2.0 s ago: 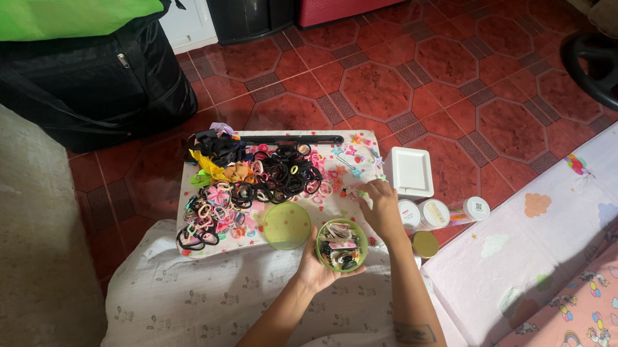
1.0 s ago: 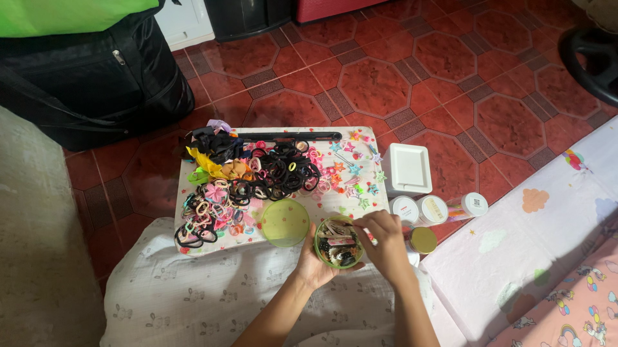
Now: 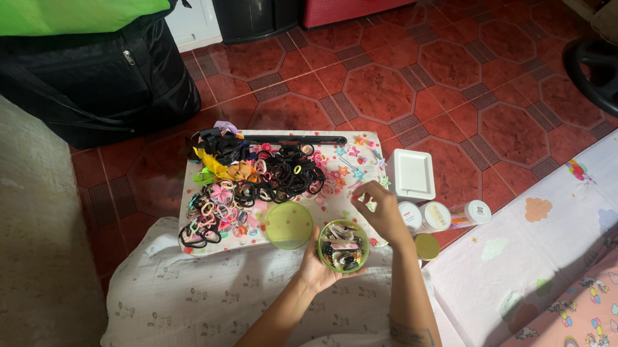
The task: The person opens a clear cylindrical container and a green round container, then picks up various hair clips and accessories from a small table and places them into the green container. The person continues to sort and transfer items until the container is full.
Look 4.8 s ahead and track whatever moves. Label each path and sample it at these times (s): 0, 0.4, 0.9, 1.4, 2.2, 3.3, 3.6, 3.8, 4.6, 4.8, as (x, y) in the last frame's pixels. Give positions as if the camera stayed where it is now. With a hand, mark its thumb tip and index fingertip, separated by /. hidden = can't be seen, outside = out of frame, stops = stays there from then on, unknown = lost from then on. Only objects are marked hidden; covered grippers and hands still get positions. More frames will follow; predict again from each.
orange-tipped hair clip: (354, 200) (349, 238) stops
lime green hair clip: hidden hidden hidden hidden hidden (368, 200) (340, 248) (339, 254) stops
right hand: (353, 202)/(355, 195) (347, 246)/(348, 236) (347, 190)/(345, 181) (339, 195)/(338, 188) (375, 213)/(375, 210) (367, 200)/(370, 195) (348, 255)/(349, 246) (357, 222)/(361, 210) (367, 170)/(367, 168) (369, 208)/(369, 201)

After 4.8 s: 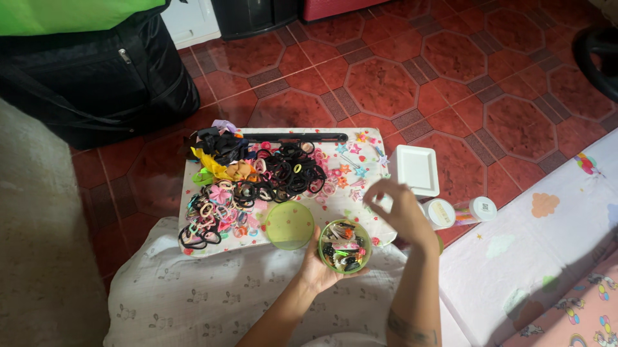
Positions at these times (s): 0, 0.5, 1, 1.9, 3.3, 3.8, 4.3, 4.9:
pink hair clip: (358, 183) (358, 183) (365, 182) (335, 233) hidden hidden hidden hidden
light blue hair clip: (378, 150) (378, 150) (378, 150) (378, 150) (342, 231) (338, 235) stops
right hand: (371, 206)/(371, 199) (364, 208)/(363, 196) (364, 184)/(367, 178) (392, 184)/(392, 178) (351, 228)/(347, 224) (373, 151)/(374, 145) (362, 143)/(362, 141) (352, 241)/(352, 228)

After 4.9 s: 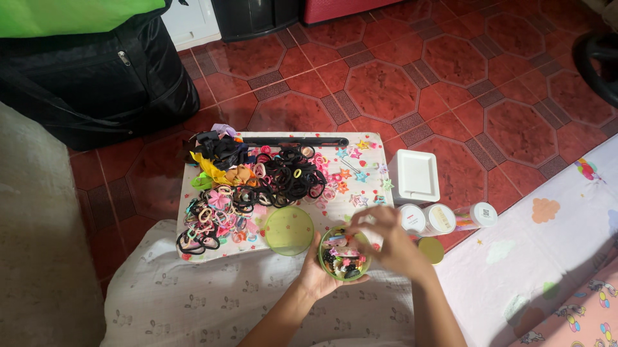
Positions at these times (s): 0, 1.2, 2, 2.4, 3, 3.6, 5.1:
light green star clip: (386, 184) (386, 184) (386, 184) (389, 181) (370, 216) (348, 257) hidden
long silver hair clip: (349, 165) (349, 165) (349, 165) (349, 165) (349, 165) (351, 166) (346, 248)
right hand: (353, 248)/(352, 235) (365, 158)/(364, 154) (377, 217)/(377, 212) (386, 180)/(387, 170) (364, 218)/(363, 212) (362, 171)/(362, 167) (364, 255)/(365, 245)

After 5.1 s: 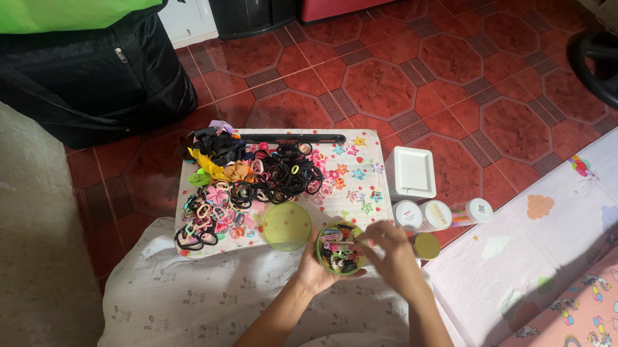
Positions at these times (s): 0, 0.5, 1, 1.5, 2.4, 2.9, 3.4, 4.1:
yellow star clip: (359, 141) (359, 141) (366, 157) (354, 238) (353, 234) stops
light green star clip: (367, 207) (367, 207) (367, 207) (369, 207) (372, 208) (366, 210) (348, 243) hidden
right hand: (361, 249)/(362, 238) (367, 149)/(354, 137) (367, 158)/(366, 156) (361, 231)/(355, 224) (367, 214)/(371, 207) (365, 216)/(367, 210) (372, 222)/(373, 209) (376, 208)/(382, 201)

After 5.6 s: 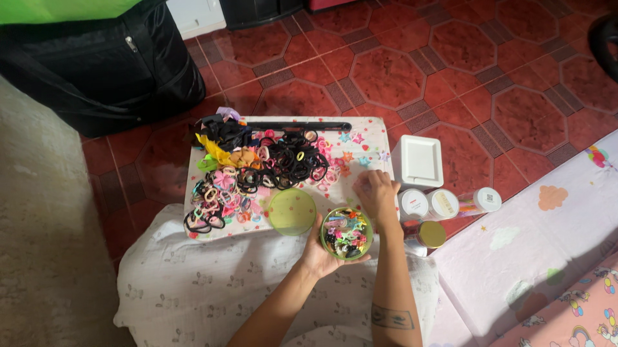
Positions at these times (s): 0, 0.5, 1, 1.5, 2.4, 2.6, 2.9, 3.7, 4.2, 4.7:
lavender star clip: (384, 155) (384, 155) (384, 155) (384, 155) (384, 155) (386, 158) (384, 161) (350, 234) (350, 246) (351, 246)
right hand: (354, 185)/(360, 181) (356, 190)/(360, 185) (362, 214)/(363, 202) (359, 193)/(366, 188) (379, 171)/(383, 155) (382, 169)/(378, 156) (382, 169)/(380, 163) (353, 243)/(348, 226) (361, 186)/(362, 174) (348, 177)/(349, 171)

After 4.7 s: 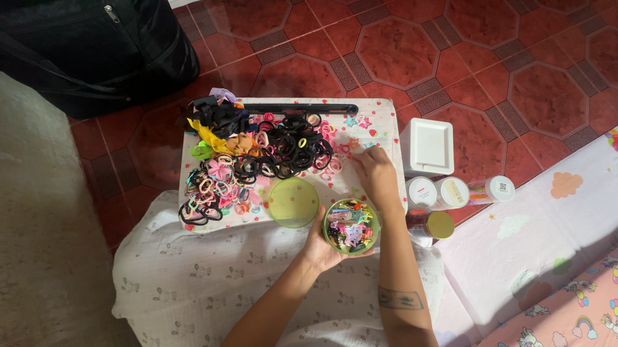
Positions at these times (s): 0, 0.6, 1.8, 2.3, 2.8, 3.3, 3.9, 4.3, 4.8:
orange star clip: (351, 158) (336, 234) stops
teal star clip: (371, 147) (371, 147) (371, 147) (371, 147) (371, 147) (371, 147) (374, 147) (361, 199) (331, 216)
right hand: (353, 162)/(354, 155) (344, 240)/(349, 237) (347, 166)/(343, 157) (353, 190)/(361, 182) (370, 228)/(371, 221) (385, 177)/(384, 172) (371, 152)/(373, 146) (370, 202)/(373, 197) (360, 192)/(360, 189)

